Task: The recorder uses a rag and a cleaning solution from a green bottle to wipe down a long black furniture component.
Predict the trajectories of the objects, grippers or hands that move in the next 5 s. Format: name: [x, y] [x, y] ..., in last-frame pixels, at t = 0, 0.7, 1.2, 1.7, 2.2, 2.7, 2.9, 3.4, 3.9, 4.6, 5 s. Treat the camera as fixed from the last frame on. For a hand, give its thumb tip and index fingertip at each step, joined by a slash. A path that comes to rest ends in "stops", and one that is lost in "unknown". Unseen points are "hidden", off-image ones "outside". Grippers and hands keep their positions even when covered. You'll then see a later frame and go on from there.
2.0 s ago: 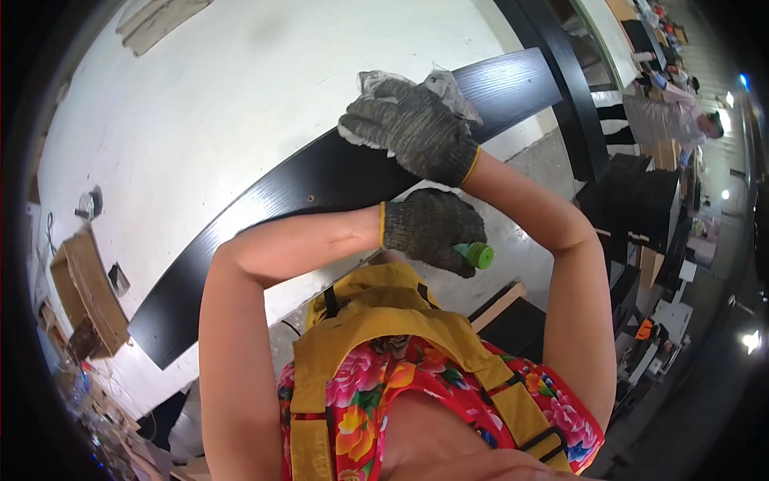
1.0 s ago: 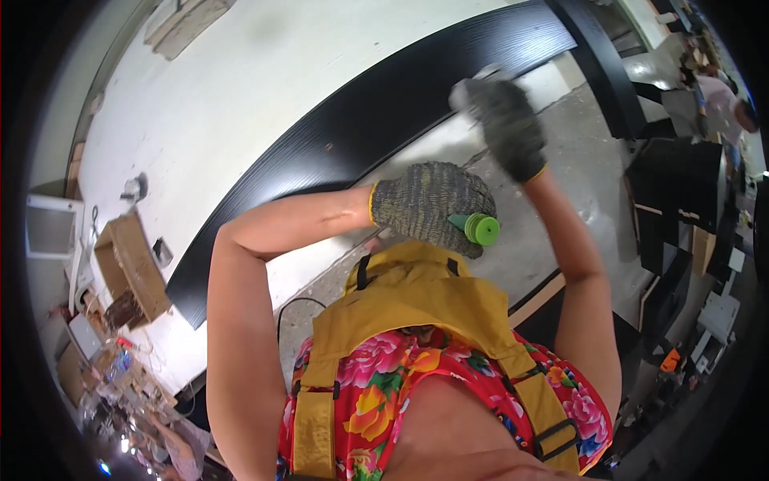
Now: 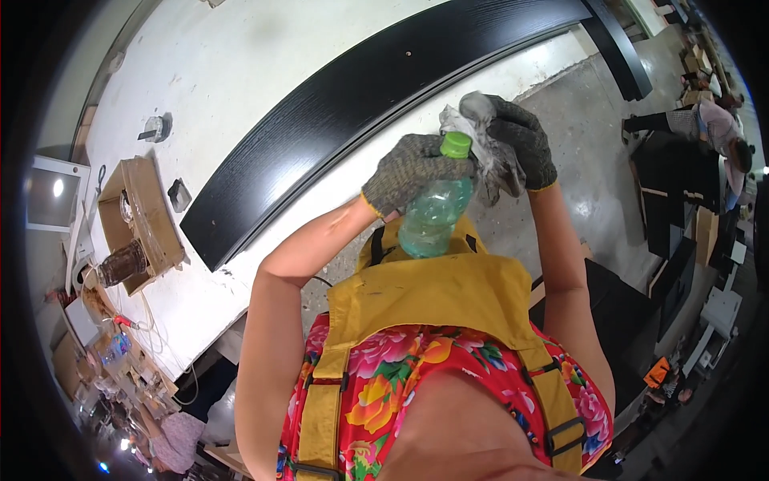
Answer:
green plastic bottle: [437, 204] [473, 194] [362, 196] [322, 246] [298, 270] [293, 273] [296, 273] [296, 272] [304, 269] [336, 249] [378, 232]
grey-white rag: [485, 149] [503, 142] [478, 54] [490, 52] [472, 62] [459, 72] [359, 130] [361, 124] [399, 91] [410, 185] [415, 174]
left hand: [464, 176]/[469, 163] [488, 144]/[489, 140] [347, 203]/[333, 165] [302, 250]/[289, 226] [288, 274]/[277, 246] [287, 279]/[276, 252] [287, 276]/[278, 250] [293, 277]/[284, 249] [289, 311]/[279, 285] [350, 248]/[346, 213] [387, 192]/[398, 188]
right hand: [494, 123]/[476, 103] [497, 125]/[481, 104] [477, 62]/[469, 47] [493, 52]/[496, 38] [471, 58]/[480, 46] [463, 75]/[460, 56] [384, 131]/[373, 112] [383, 132]/[361, 112] [415, 104]/[387, 87] [421, 150]/[406, 131] [408, 150]/[383, 137]

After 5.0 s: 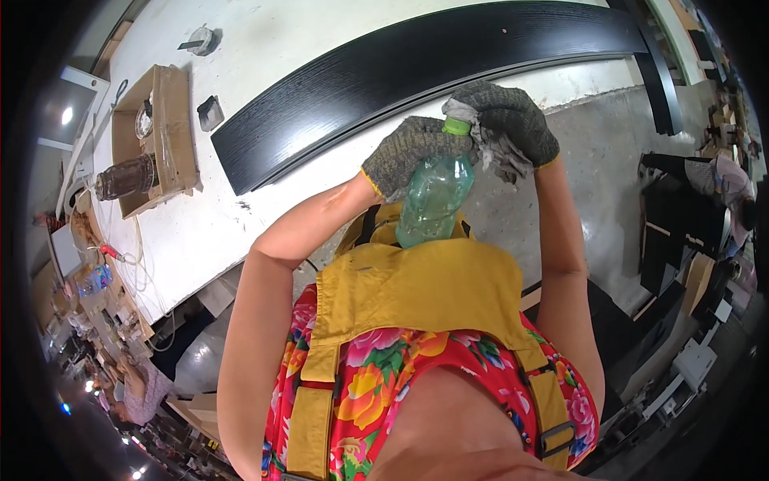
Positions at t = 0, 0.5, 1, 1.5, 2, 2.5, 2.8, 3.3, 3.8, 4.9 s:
green plastic bottle: [437, 190] [446, 201] [386, 182] [331, 210] [329, 212] [321, 216] [319, 223] [314, 229] [292, 244] [281, 247]
grey-white rag: [487, 142] [484, 154] [519, 59] [480, 72] [513, 64] [445, 87] [546, 62] [434, 83] [346, 112] [375, 102]
left hand: [460, 151]/[466, 152] [453, 141]/[464, 144] [403, 177]/[397, 147] [332, 200]/[329, 175] [328, 204]/[325, 178] [320, 209]/[316, 184] [314, 219]/[308, 191] [308, 228]/[303, 199] [290, 244]/[282, 217] [287, 247]/[279, 221]
right hand: [487, 117]/[463, 100] [470, 133]/[454, 123] [518, 63]/[520, 40] [503, 81]/[487, 58] [517, 76]/[503, 56] [470, 104]/[448, 82] [539, 62]/[540, 60] [441, 97]/[431, 72] [332, 145]/[303, 132] [390, 116]/[361, 105]

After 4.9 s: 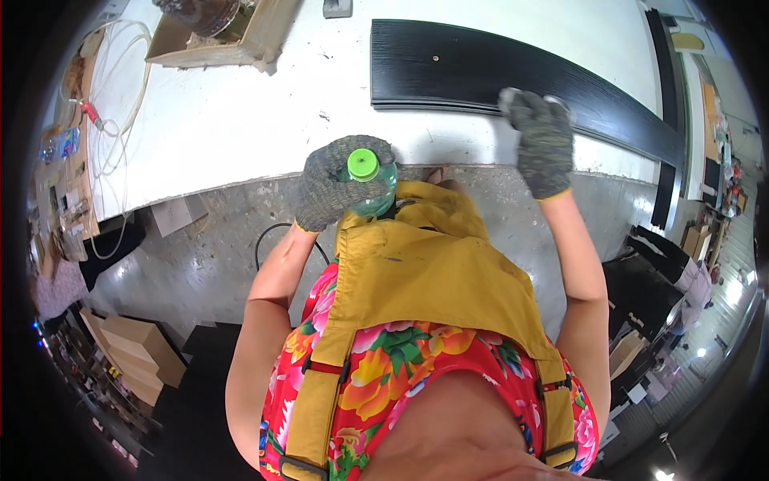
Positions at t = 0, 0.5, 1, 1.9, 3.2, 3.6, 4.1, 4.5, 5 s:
green plastic bottle: [371, 185] [370, 200] [358, 207] [387, 196] [447, 183] [277, 138] [272, 134] [262, 136] [262, 136]
grey-white rag: [524, 103] [444, 74] [464, 70] [470, 78] [506, 122] [457, 37] [473, 31] [472, 24] [509, 44]
left hand: [384, 189]/[380, 154] [381, 200]/[374, 167] [365, 207]/[353, 179] [403, 197]/[394, 166] [480, 158]/[471, 137] [280, 128]/[259, 105] [275, 125]/[245, 105] [384, 162]/[311, 109] [416, 99]/[392, 18]
right hand: [526, 122]/[512, 98] [381, 101]/[363, 87] [435, 107]/[404, 94] [422, 109]/[392, 96] [500, 102]/[479, 77] [421, 46]/[393, 33] [432, 55]/[387, 38] [425, 46]/[382, 23] [467, 50]/[439, 24]

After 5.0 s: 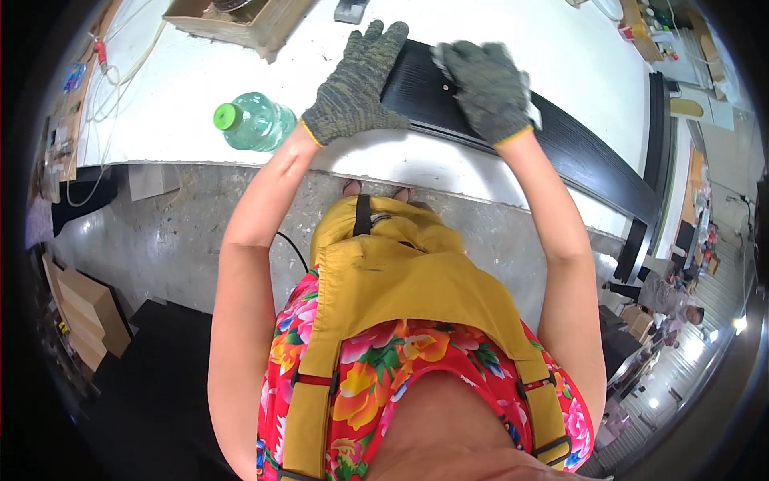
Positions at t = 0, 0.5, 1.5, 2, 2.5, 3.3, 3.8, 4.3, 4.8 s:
grey-white rag: [511, 84] [490, 81] [496, 108] [482, 118] [514, 147] [507, 134] [564, 140] [575, 171] [557, 155]
left hand: [408, 117]/[407, 34] [404, 120]/[412, 32] [402, 119]/[416, 35] [405, 116]/[418, 35] [398, 114]/[415, 40] [394, 118]/[409, 37] [393, 116]/[406, 36] [391, 119]/[403, 39] [372, 120]/[375, 53]
right hand: [469, 81]/[450, 51] [441, 71]/[418, 44] [444, 115]/[420, 82] [430, 124]/[404, 95] [462, 161]/[467, 130] [476, 147]/[448, 116] [518, 136]/[525, 99] [545, 157]/[549, 131] [526, 146]/[525, 121]

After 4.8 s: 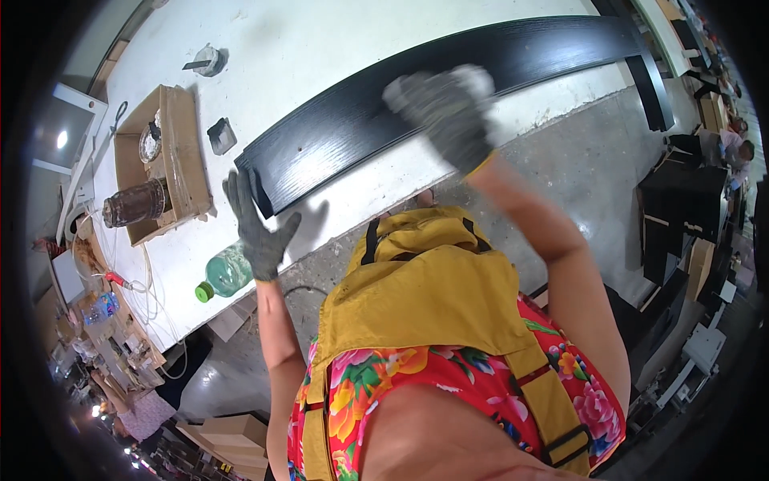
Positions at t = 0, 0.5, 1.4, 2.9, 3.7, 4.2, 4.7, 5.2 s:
green plastic bottle: [228, 272] [228, 272] [301, 253] [441, 163] stops
grey-white rag: [463, 84] [387, 146] [463, 184] [523, 52] [510, 44] [495, 51] [561, 57] [565, 63]
left hand: [292, 210]/[244, 176] [229, 286]/[213, 296] [258, 254]/[258, 219] [460, 174]/[461, 140] [382, 149]/[351, 71] [387, 153]/[347, 60] [388, 149]/[381, 63] [375, 151]/[373, 70]
right hand: [427, 106]/[403, 88] [338, 185]/[323, 174] [461, 160]/[452, 132] [525, 30]/[517, 17] [487, 46]/[457, 26] [450, 55]/[410, 42] [518, 38]/[496, 20] [520, 40]/[502, 20]

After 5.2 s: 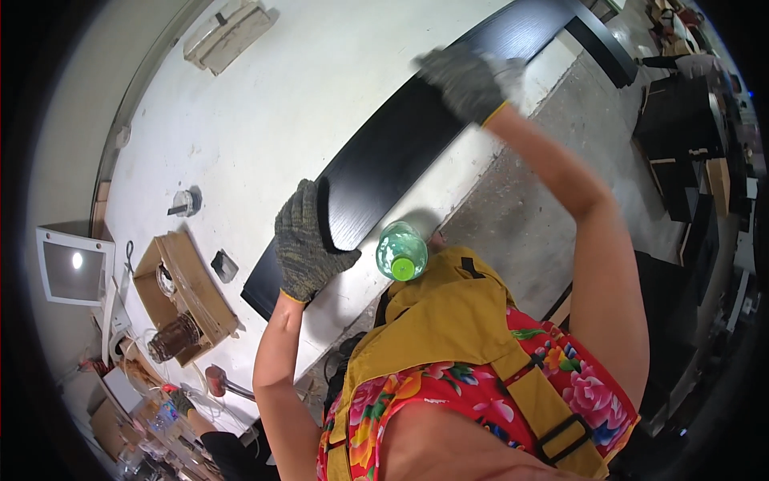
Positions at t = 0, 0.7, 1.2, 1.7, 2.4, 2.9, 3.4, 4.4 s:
grey-white rag: [499, 77] [542, 55] [522, 67] [431, 125] [542, 10] [553, 8] [432, 132] [448, 149]
right hand: [445, 76]/[419, 64] [493, 32]/[482, 21] [471, 55]/[451, 39] [374, 158]/[364, 146] [523, 4]/[522, 2] [551, 8]/[550, 7] [415, 114]/[388, 113] [434, 173]/[401, 168]

